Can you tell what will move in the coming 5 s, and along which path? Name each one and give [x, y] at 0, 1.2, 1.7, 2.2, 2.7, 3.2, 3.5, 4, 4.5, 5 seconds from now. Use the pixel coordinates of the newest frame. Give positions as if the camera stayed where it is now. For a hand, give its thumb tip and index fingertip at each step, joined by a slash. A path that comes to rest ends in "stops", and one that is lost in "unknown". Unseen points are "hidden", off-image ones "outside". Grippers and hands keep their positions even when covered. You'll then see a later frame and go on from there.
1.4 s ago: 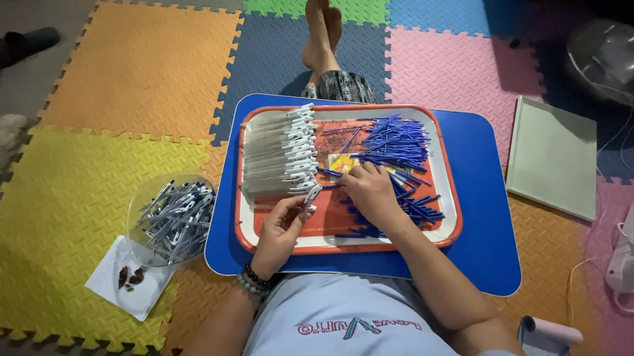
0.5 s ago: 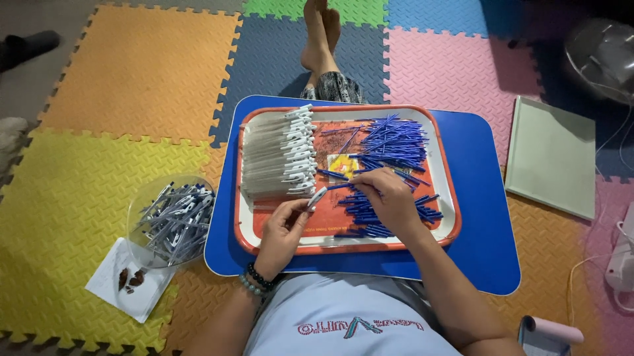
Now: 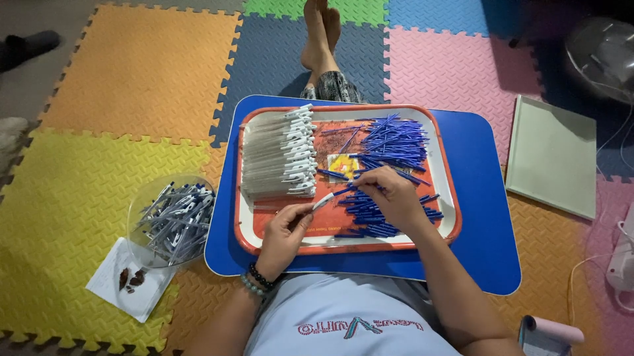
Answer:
clear pen barrel with white clip: [314, 208] [319, 212] [320, 212] [305, 201] [190, 204] hidden hidden hidden hidden hidden
dark blue pen plunger tube: [345, 190] [346, 198] [339, 203] [317, 192] hidden hidden hidden hidden hidden hidden
clear pen barrel with white clip: hidden [286, 207] [286, 207] [286, 207] [286, 207] [296, 207] [309, 210] [312, 211] stops
left hand: [310, 217]/[314, 206] [315, 219]/[318, 211] [317, 219]/[319, 212] [301, 212]/[306, 201] [203, 195]/[200, 186] [297, 212]/[302, 205] [310, 215]/[315, 207] [312, 215]/[317, 207] [315, 216]/[316, 203] [314, 212]/[316, 197]
right hand: [362, 185]/[357, 182] [352, 191]/[352, 189] [341, 200]/[340, 199] [343, 193]/[340, 188] [331, 202]/[334, 195] [341, 191]/[340, 187] [343, 192]/[338, 189] [346, 195]/[340, 193] [378, 171]/[378, 168] [400, 176]/[399, 173]

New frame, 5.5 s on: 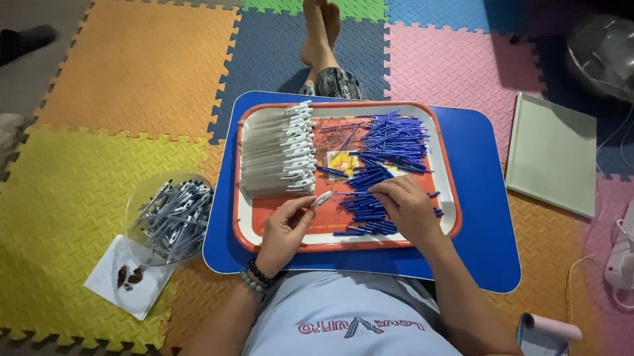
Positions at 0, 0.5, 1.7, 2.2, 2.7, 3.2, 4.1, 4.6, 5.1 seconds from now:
clear pen barrel with white clip: [313, 206] [320, 209] [302, 201] [323, 215] [325, 217] [322, 215] [328, 213] stops
left hand: [313, 211]/[315, 197] [319, 216]/[323, 201] [307, 209]/[303, 197] [323, 221]/[328, 209] [325, 222]/[329, 210] [322, 220]/[326, 212] [323, 219]/[327, 214] stops
right hand: [376, 192]/[372, 190] [354, 188]/[345, 187] [360, 196]/[361, 196] [365, 201]/[365, 197] [369, 202]/[367, 194] [362, 198]/[359, 195] [357, 200]/[354, 200] stops

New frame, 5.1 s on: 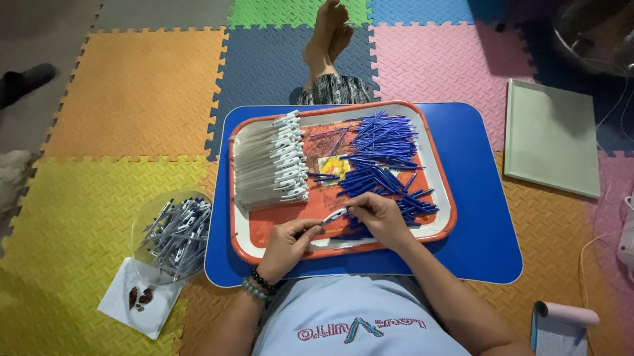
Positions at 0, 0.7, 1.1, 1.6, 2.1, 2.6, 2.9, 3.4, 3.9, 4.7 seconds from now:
clear pen barrel with white clip: [323, 222] [228, 205] hidden hidden hidden hidden hidden hidden hidden hidden
clear pen barrel with white clip: hidden hidden hidden [277, 201] [313, 208] [319, 214] [318, 215] [317, 214] [310, 210] [315, 213]
thin blue ink refill: hidden hidden hidden hidden hidden hidden hidden hidden [416, 169] [367, 187]
left hand: [320, 227]/[325, 222] [230, 213]/[230, 199] [216, 211]/[209, 203] [272, 205]/[271, 198] [311, 220]/[314, 211] [316, 224]/[320, 216] [315, 224]/[320, 215] [314, 223]/[318, 216] [308, 222]/[310, 212] [313, 222]/[316, 213]
right hand: [350, 206]/[345, 204] [358, 192]/[351, 190] [338, 201]/[338, 197] [336, 208]/[340, 207] [354, 197]/[352, 193] [358, 189]/[354, 187] [355, 187]/[352, 184] [342, 202]/[340, 197] [423, 167]/[428, 166] [392, 175]/[395, 176]

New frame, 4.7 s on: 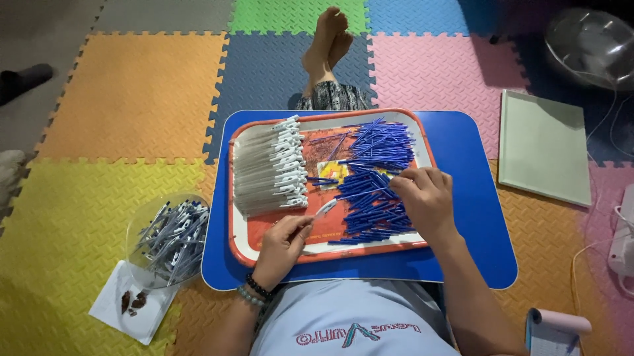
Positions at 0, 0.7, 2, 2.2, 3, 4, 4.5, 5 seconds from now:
dark blue pen plunger tube: [323, 183] [323, 183] [337, 187] [340, 186] [342, 196] [341, 205] [337, 208] [341, 211]
right hand: [389, 180]/[393, 182] [341, 179]/[338, 178] [337, 191]/[334, 187] [346, 187]/[344, 184] [345, 192]/[342, 186] [346, 201]/[346, 203] [344, 205]/[343, 211] [344, 212]/[344, 214]

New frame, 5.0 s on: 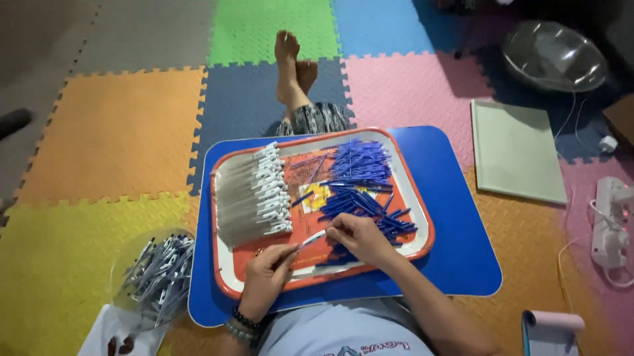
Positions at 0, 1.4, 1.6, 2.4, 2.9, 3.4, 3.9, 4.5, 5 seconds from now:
clear pen barrel with white clip: [301, 245] [231, 227] [154, 241] hidden hidden hidden hidden hidden hidden
dark blue pen plunger tube: [325, 232] hidden [163, 219] hidden hidden hidden hidden hidden hidden
clear pen barrel with white clip: hidden hidden hidden [262, 232] [263, 236] [288, 231] [297, 239] [298, 241] [294, 238]
left hand: [295, 255]/[299, 245] [227, 253]/[231, 232] [154, 255]/[150, 246] [258, 239]/[253, 229] [260, 242]/[260, 232] [298, 240]/[293, 235] [299, 246]/[303, 234] [302, 246]/[304, 240] [295, 247]/[296, 233]
right hand: [328, 232]/[328, 235] [346, 209]/[341, 201] [360, 205]/[356, 199] [314, 196]/[321, 191] [331, 208]/[328, 203] [311, 234]/[308, 230] [320, 224]/[316, 218] [319, 186]/[317, 181] [305, 201]/[302, 197]

